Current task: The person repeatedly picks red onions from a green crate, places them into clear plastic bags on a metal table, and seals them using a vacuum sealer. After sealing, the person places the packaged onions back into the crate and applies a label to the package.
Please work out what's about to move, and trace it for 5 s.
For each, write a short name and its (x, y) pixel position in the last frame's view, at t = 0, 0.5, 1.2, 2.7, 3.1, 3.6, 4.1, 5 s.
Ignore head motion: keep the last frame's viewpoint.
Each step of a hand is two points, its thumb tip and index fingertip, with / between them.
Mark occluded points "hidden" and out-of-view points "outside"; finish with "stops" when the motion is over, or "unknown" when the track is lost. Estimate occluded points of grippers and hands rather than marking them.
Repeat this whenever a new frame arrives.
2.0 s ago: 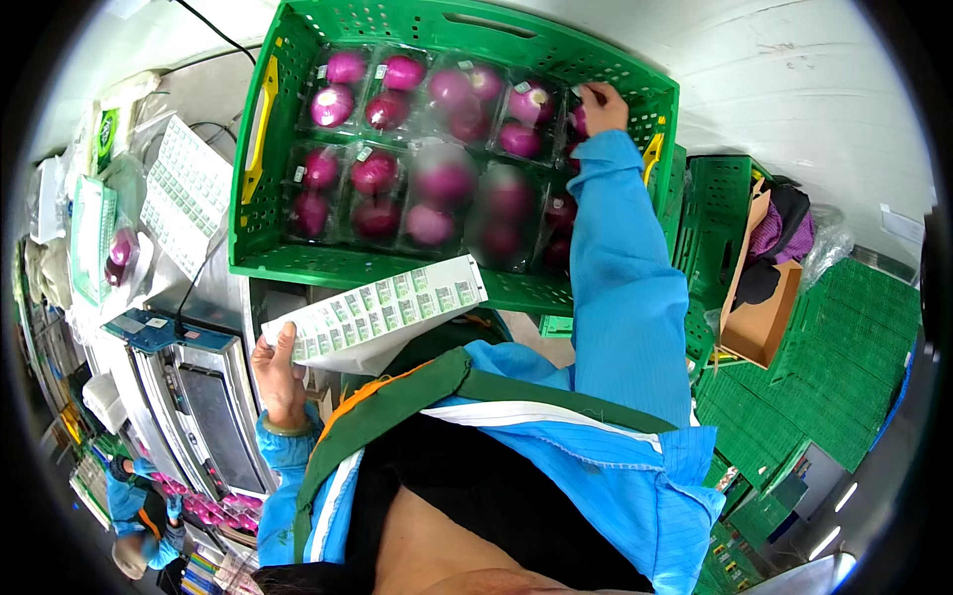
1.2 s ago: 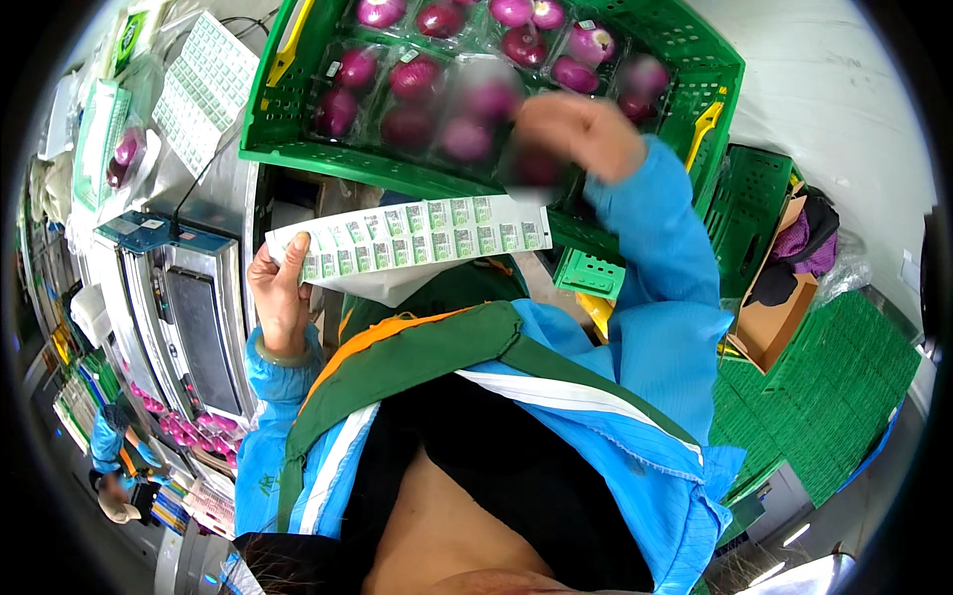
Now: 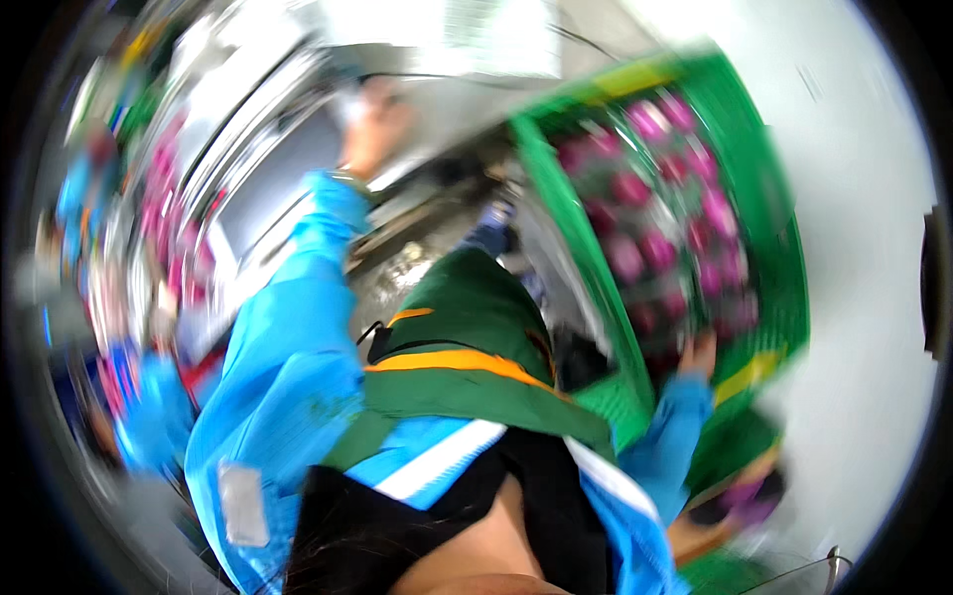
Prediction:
clear tray with one bright purple onion: hidden (201, 253) (210, 255) (203, 116) (203, 116) (203, 116) (203, 116) (207, 157)
piece of clear cling film: hidden hidden hidden (222, 151) (120, 152) (181, 110) (153, 102) (203, 155)
left hand: (407, 112)/(396, 90) (255, 274)/(258, 271) (230, 283)/(231, 280) (194, 187)/(192, 181) (95, 223)/(96, 213) (166, 136)/(173, 133) (108, 148)/(117, 132) (172, 171)/(199, 174)
right hand: (686, 334)/(696, 320) (479, 214)/(482, 192) (213, 270)/(209, 234) (258, 99)/(264, 95) (165, 51)/(162, 55) (195, 63)/(181, 65) (185, 43)/(160, 50) (217, 111)/(228, 115)

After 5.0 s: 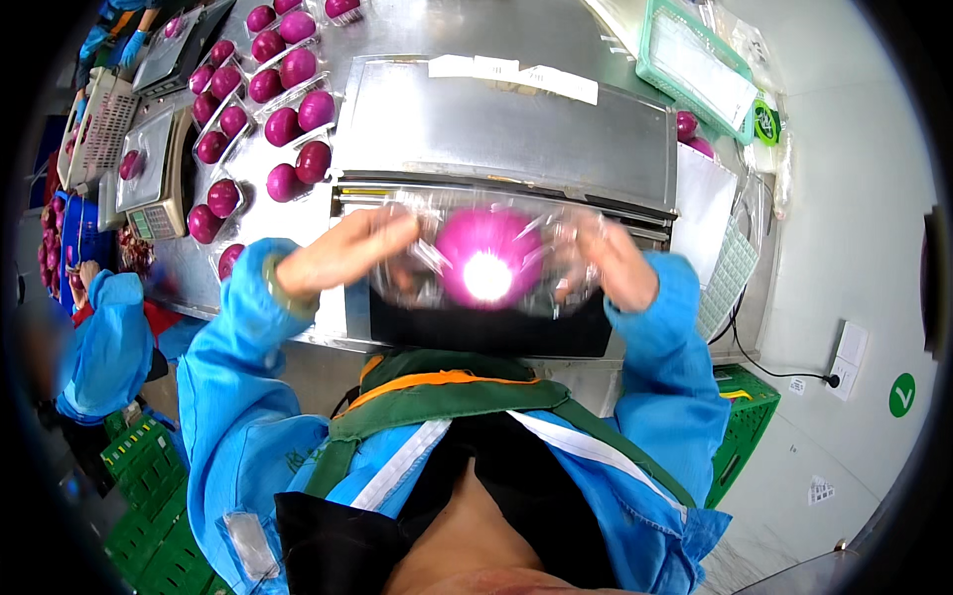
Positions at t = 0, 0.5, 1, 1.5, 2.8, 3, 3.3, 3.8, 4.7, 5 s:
clear tray with one bright purple onion: (487, 257) (456, 335) (458, 360) (490, 428) (723, 392) hidden hidden hidden (728, 423) (728, 423)
clear tray with one dark red onion: (231, 262) (231, 262) (231, 262) (231, 262) (231, 262) (231, 262) (231, 262) (252, 257) (470, 133) (496, 140)
piece of clear cling film: (487, 253) (460, 330) (459, 358) (494, 421) hidden hidden hidden hidden hidden hidden
left hand: (410, 223)/(429, 239) (381, 327)/(390, 343) (397, 350)/(399, 357) (464, 412)/(492, 373) (605, 408)/(613, 388) (600, 402)/(602, 380) (429, 307)/(427, 289) (217, 254)/(222, 250) (426, 162)/(425, 143) (387, 202)/(372, 193)
right hand: (571, 233)/(545, 211) (540, 343)/(531, 350) (524, 364)/(519, 378) (508, 391)/(481, 418) (725, 407)/(722, 408) (734, 405)/(744, 414) (606, 340)/(605, 322) (271, 287)/(279, 264) (565, 89)/(555, 84) (620, 206)/(630, 207)

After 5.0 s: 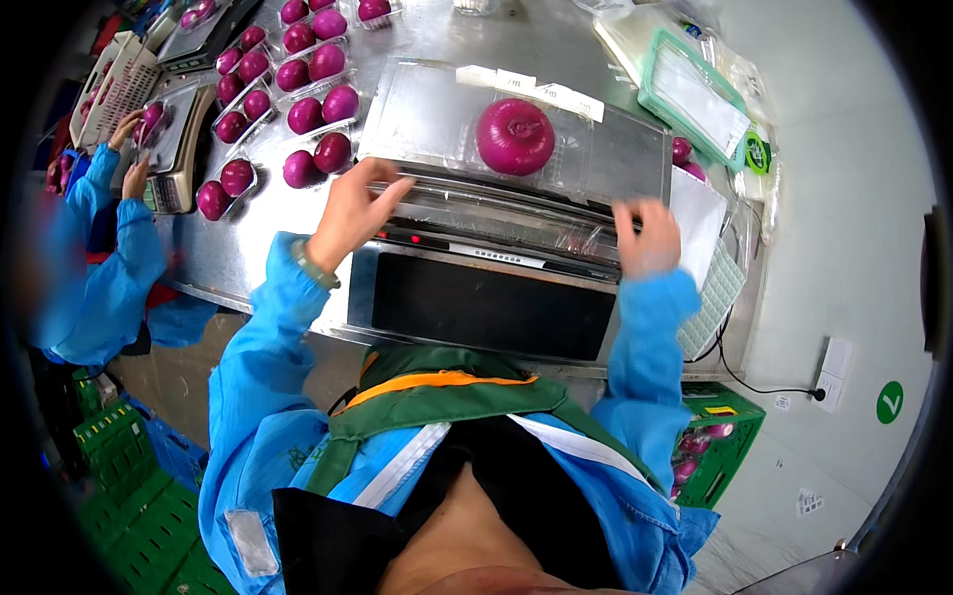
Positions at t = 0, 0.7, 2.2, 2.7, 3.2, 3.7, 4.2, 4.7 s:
clear tray with one dark red onion: (515, 137) (515, 137) (453, 353) (446, 384) (487, 427) (533, 424) (524, 412) (518, 412)
piece of clear cling film: (506, 213) (534, 185) (470, 352) (457, 379) (488, 417) (530, 412) (519, 397) (520, 401)
left hand: (407, 186)/(393, 178) (323, 134)/(361, 152) (351, 322)/(362, 336) (441, 382)/(461, 364) (405, 352)/(458, 374) (502, 418)/(514, 385) (478, 377)/(483, 372) (502, 402)/(500, 365)
right hand: (618, 208)/(626, 211) (747, 203)/(735, 168) (578, 348)/(565, 364) (481, 384)/(473, 386) (593, 387)/(530, 349) (590, 415)/(565, 370) (586, 391)/(560, 352) (583, 388)/(561, 355)

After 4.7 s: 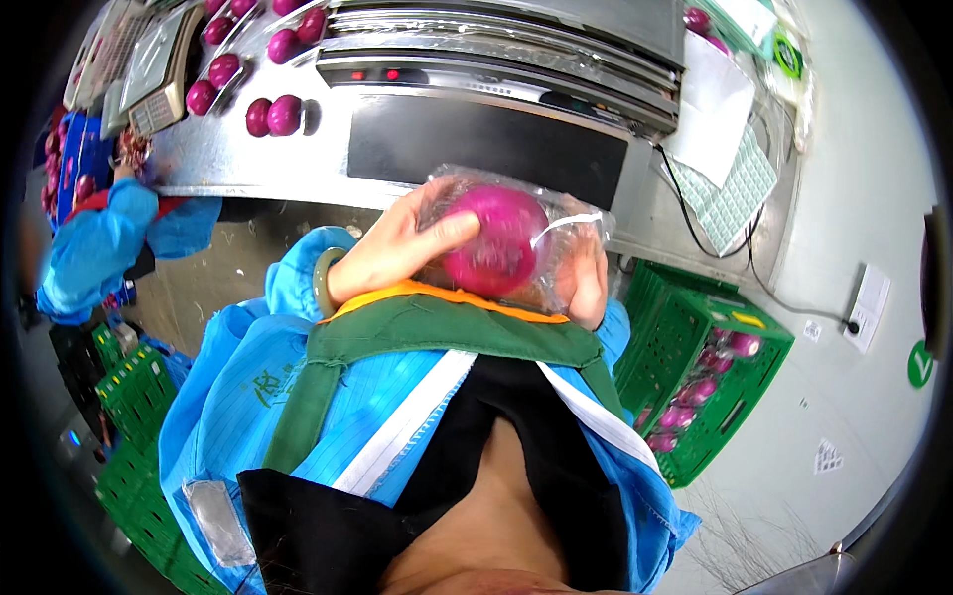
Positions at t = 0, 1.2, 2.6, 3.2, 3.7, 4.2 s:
clear tray with one dark red onion: (496, 239) (728, 368) hidden hidden hidden hidden
clear tray with two onions: (274, 116) hidden (267, 92) outside stops
piece of clear cling film: (506, 239) (712, 355) hidden hidden hidden hidden
piece of clear cling film: hidden hidden hidden hidden (476, 39) outside
left hand: (472, 219)/(480, 189) (619, 294)/(620, 282) (228, 134)/(233, 108) outside (357, 48)/(352, 21) outside
right hand: (588, 234)/(563, 199) (717, 380)/(710, 377) (278, 96)/(302, 71) outside (604, 64)/(597, 59) outside

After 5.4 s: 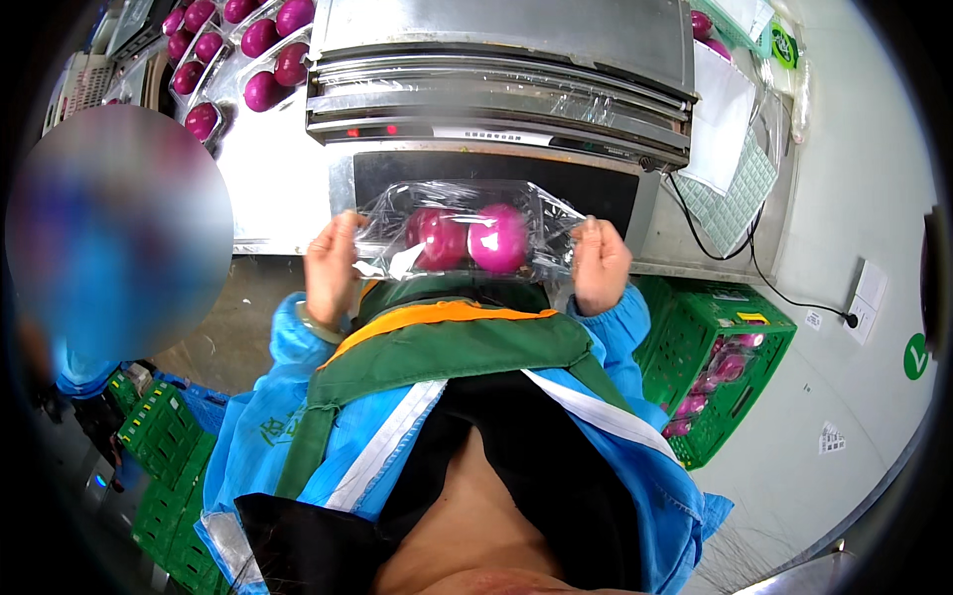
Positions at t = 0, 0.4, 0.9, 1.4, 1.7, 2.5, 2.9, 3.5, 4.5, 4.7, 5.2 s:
clear tray with two onions: (468, 238) (464, 254) (492, 325) (639, 292) (706, 405) hidden hidden hidden hidden hidden hidden
clear tray with two onions: (277, 79) (277, 79) (277, 79) (277, 79) (277, 79) (277, 79) (277, 79) (250, 95) outside outside outside
piece of clear cling film: (468, 231) (463, 251) (498, 320) (643, 296) (708, 405) hidden hidden hidden hidden hidden hidden
piece of clear cling film: hidden hidden hidden hidden hidden hidden hidden hidden (482, 92) (485, 81) (496, 11)
left hand: (350, 223)/(366, 229) (438, 270)/(444, 264) (440, 314)/(464, 268) (606, 258)/(608, 249) (661, 375)/(669, 354) (576, 233)/(576, 218) (252, 145)/(244, 144) (228, 153)/(219, 123) (352, 110)/(342, 73) (292, 125)/(328, 108) outside
right hand: (586, 226)/(571, 243) (504, 268)/(495, 265) (515, 285)/(489, 274) (668, 353)/(674, 296) (715, 431)/(718, 406) (759, 361)/(763, 360) (376, 26)/(366, 29) (306, 49)/(309, 40) (614, 101)/(607, 94) (688, 84)/(660, 64) outside

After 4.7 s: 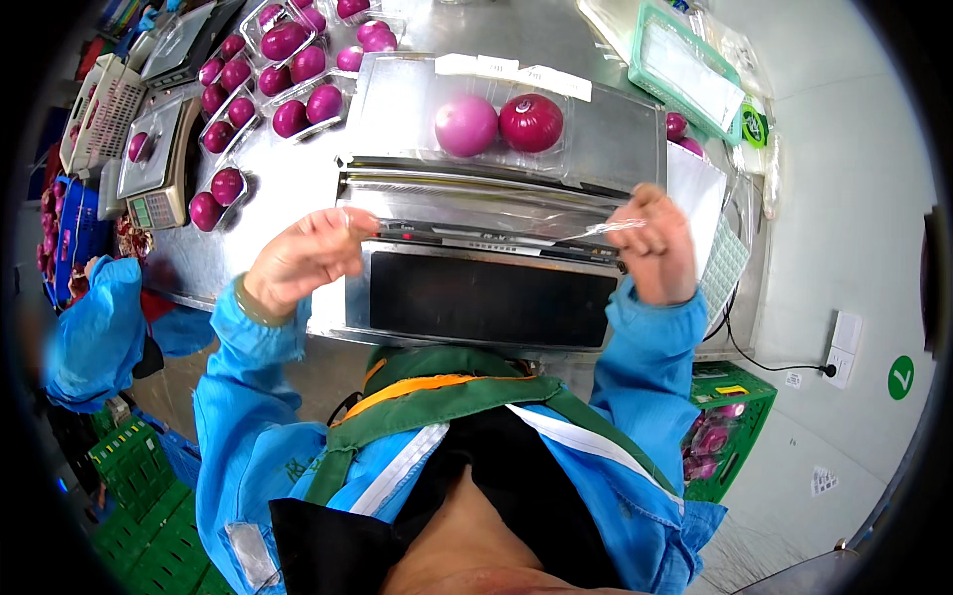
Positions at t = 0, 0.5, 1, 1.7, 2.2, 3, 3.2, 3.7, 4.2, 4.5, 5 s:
clear tray with two onions: (499, 123) (508, 131) (480, 281) (459, 343) (477, 406) (688, 477) (678, 500) hidden hidden hidden hidden
clear tray with one large onion: (283, 39) (283, 39) (283, 39) (283, 39) (283, 39) (283, 39) (283, 39) (283, 39) (283, 39) (283, 39) (346, 22)
piece of clear cling film: (499, 213) (506, 135) (479, 278) (458, 343) (474, 400) (687, 476) (679, 500) hidden hidden hidden hidden
left hand: (343, 225)/(369, 214) (450, 90)/(461, 89) (423, 251)/(436, 259) (381, 338)/(390, 345) (441, 354)/(465, 344) (635, 434)/(650, 410) (620, 401)/(621, 380) (570, 367)/(570, 348) (276, 95)/(279, 88) (258, 27)/(246, 28) (293, 46)/(305, 22)
right hand: (654, 207)/(633, 193) (570, 115)/(558, 106) (539, 275)/(522, 274) (542, 350)/(534, 361) (500, 392)/(491, 387) (685, 505)/(687, 490) (682, 522)/(681, 509) (710, 484)/(710, 487) (455, 46)/(448, 35) (329, 25)/(337, 17) outside/(399, 1)

